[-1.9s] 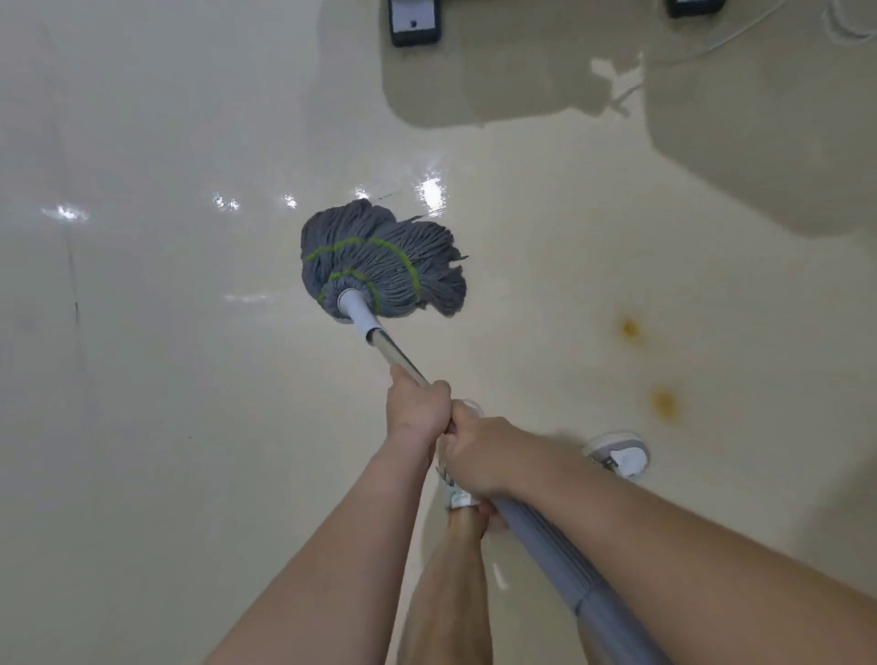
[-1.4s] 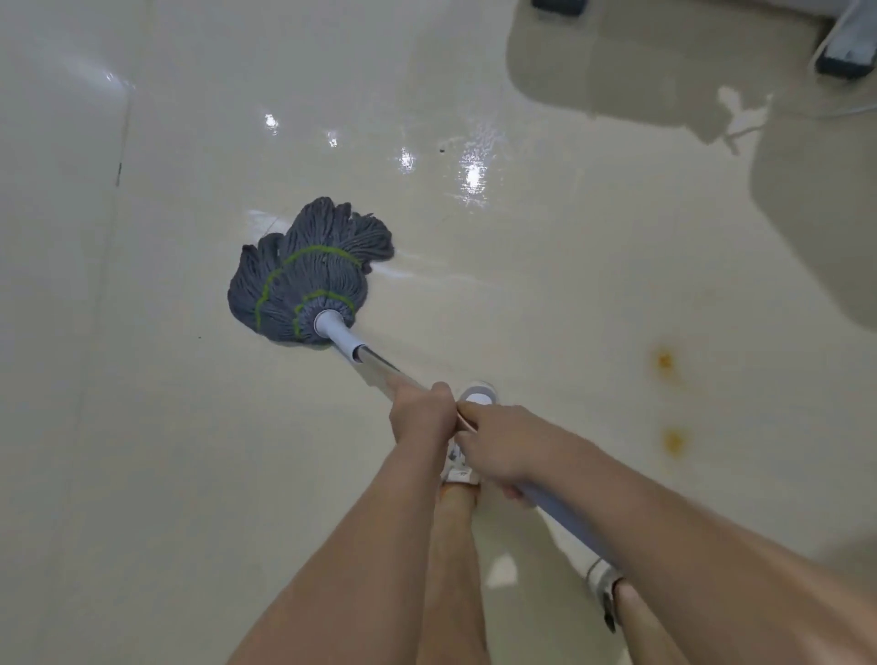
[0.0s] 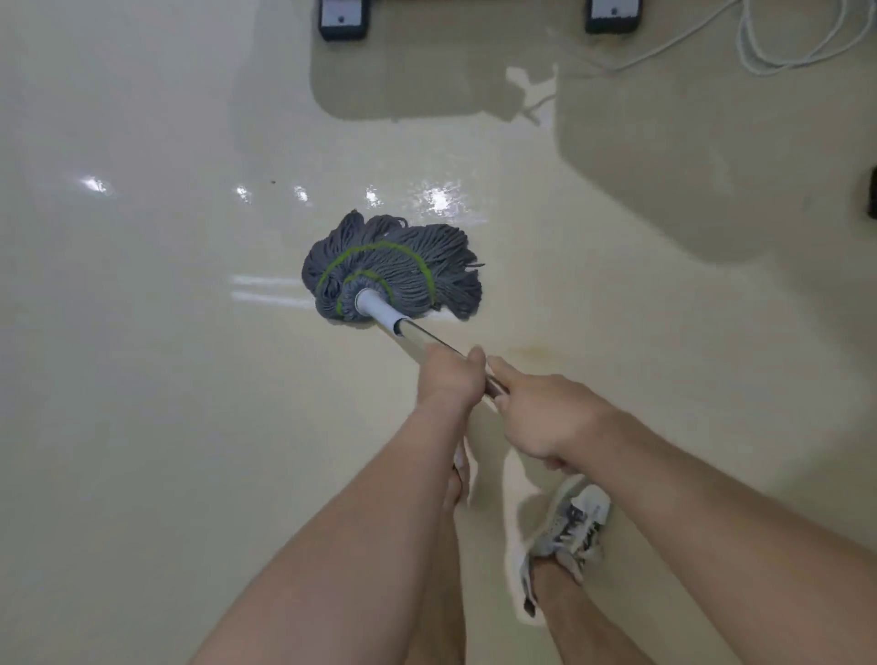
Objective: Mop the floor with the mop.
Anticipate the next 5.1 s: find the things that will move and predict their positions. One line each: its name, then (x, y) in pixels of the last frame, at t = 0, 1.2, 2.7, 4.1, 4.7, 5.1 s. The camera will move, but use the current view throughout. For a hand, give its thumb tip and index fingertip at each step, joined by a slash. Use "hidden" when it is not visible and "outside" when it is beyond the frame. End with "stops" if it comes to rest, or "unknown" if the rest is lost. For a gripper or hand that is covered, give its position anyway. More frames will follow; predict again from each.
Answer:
grey string mop with metal handle: (393, 322) outside (545, 400) (153, 437) (92, 485) (228, 517)
left hand: (476, 347)/(454, 360) outside (584, 503)/(540, 452) (225, 470)/(224, 469) (173, 498)/(169, 489) (311, 545)/(285, 517)
right hand: (509, 404)/(487, 368) outside (607, 577)/(590, 530) (215, 549)/(215, 499) (147, 557)/(148, 521) (282, 631)/(284, 562)

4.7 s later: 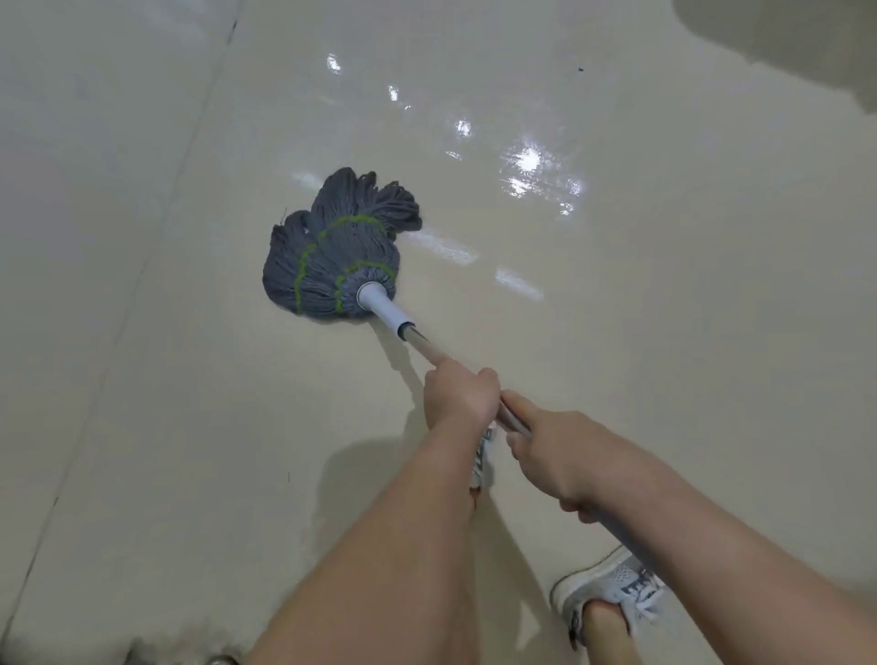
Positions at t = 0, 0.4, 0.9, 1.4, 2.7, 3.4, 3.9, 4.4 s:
grey string mop with metal handle: (403, 326) (570, 417) (315, 394) (410, 486) outside (422, 599) (618, 652) outside
left hand: (477, 372)/(443, 361) (660, 478)/(588, 436) (394, 404)/(384, 409) (494, 494)/(455, 481) outside (522, 646)/(465, 586) outside/(616, 647) outside
right hand: (517, 430)/(490, 390) (727, 564)/(684, 489) (439, 471)/(396, 412) (565, 572)/(505, 510) outside outside outside outside

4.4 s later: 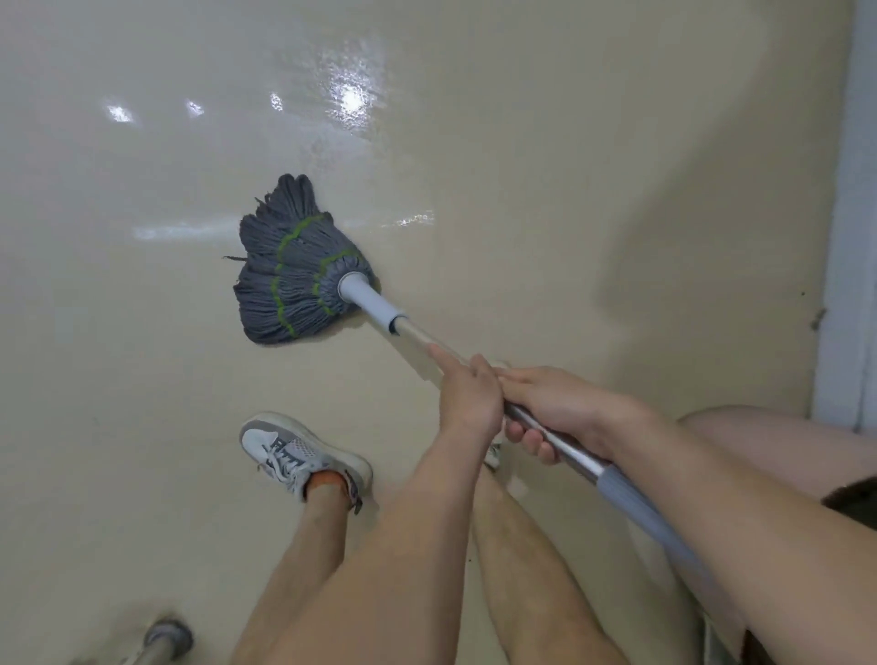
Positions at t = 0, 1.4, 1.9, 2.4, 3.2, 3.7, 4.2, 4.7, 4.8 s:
grey string mop with metal handle: (393, 321) outside (743, 113) (848, 126) outside outside (579, 178) (505, 306) (559, 351)
left hand: (473, 359)/(422, 343) (383, 95)/(378, 92) (721, 198)/(694, 165) (807, 203)/(778, 191) (876, 215)/(831, 189) (835, 416)/(788, 383) (539, 331)/(523, 290) (544, 443)/(504, 401) (594, 497)/(549, 438)
right hand: (487, 379)/(475, 406) (383, 103)/(365, 107) (734, 201)/(721, 186) (825, 194)/(809, 185) outside (851, 421)/(832, 430) (531, 359)/(522, 393) (566, 491)/(553, 513) (611, 547)/(590, 570)

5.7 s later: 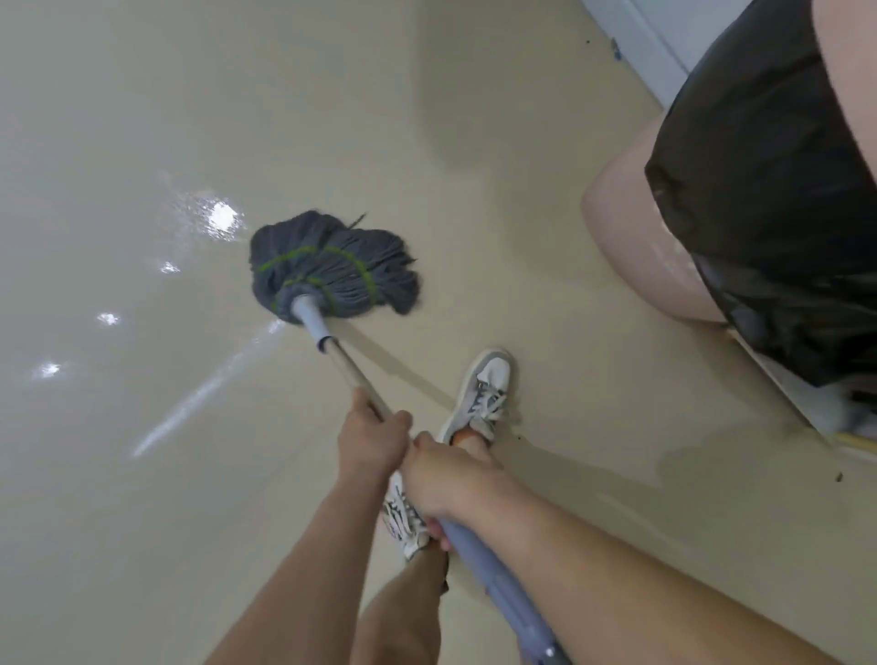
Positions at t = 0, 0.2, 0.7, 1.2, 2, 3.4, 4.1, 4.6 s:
grey string mop with metal handle: (323, 339) (307, 383) (516, 385) (521, 436) (782, 555) outside (629, 572) (661, 643)
left hand: (406, 418)/(388, 413) (383, 462)/(366, 459) (577, 486)/(540, 447) (554, 524)/(540, 515) (806, 663)/(762, 612) outside (768, 618)/(680, 575) outside/(697, 630)
right hand: (419, 473)/(410, 471) (405, 523)/(399, 492) (594, 541)/(580, 523) (571, 585)/(561, 592) outside outside (799, 646)/outside outside

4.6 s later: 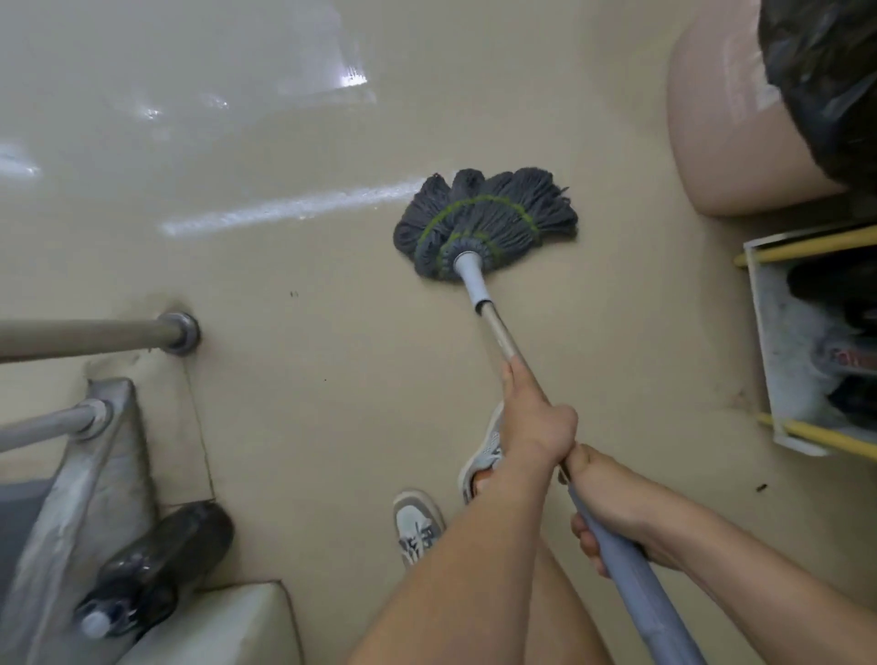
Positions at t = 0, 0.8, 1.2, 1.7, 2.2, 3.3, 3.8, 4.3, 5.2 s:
grey string mop with metal handle: (481, 300) (171, 527) (205, 464) (393, 486) (659, 581) outside outside outside outside
left hand: (558, 409)/(524, 361) (284, 521)/(273, 511) (316, 481)/(299, 448) (485, 565)/(439, 513) outside/(679, 605) outside outside outside outside
right hand: (563, 442)/(554, 491) (279, 546)/(295, 568) (313, 515)/(313, 535) (501, 621)/(495, 579) outside outside outside outside outside

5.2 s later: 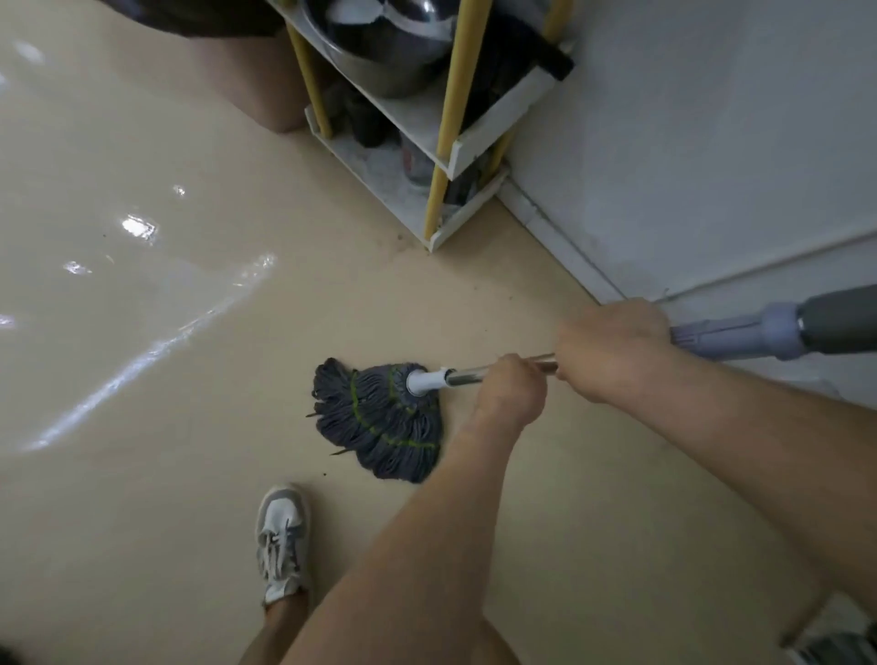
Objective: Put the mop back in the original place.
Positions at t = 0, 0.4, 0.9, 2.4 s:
grey string mop with metal handle: (444, 378) (369, 351) (474, 196) outside
left hand: (519, 371)/(520, 365) (463, 340)/(463, 320) (488, 256)/(476, 246) outside
right hand: (568, 355)/(570, 356) (413, 287)/(420, 321) (435, 41)/(451, 69) outside

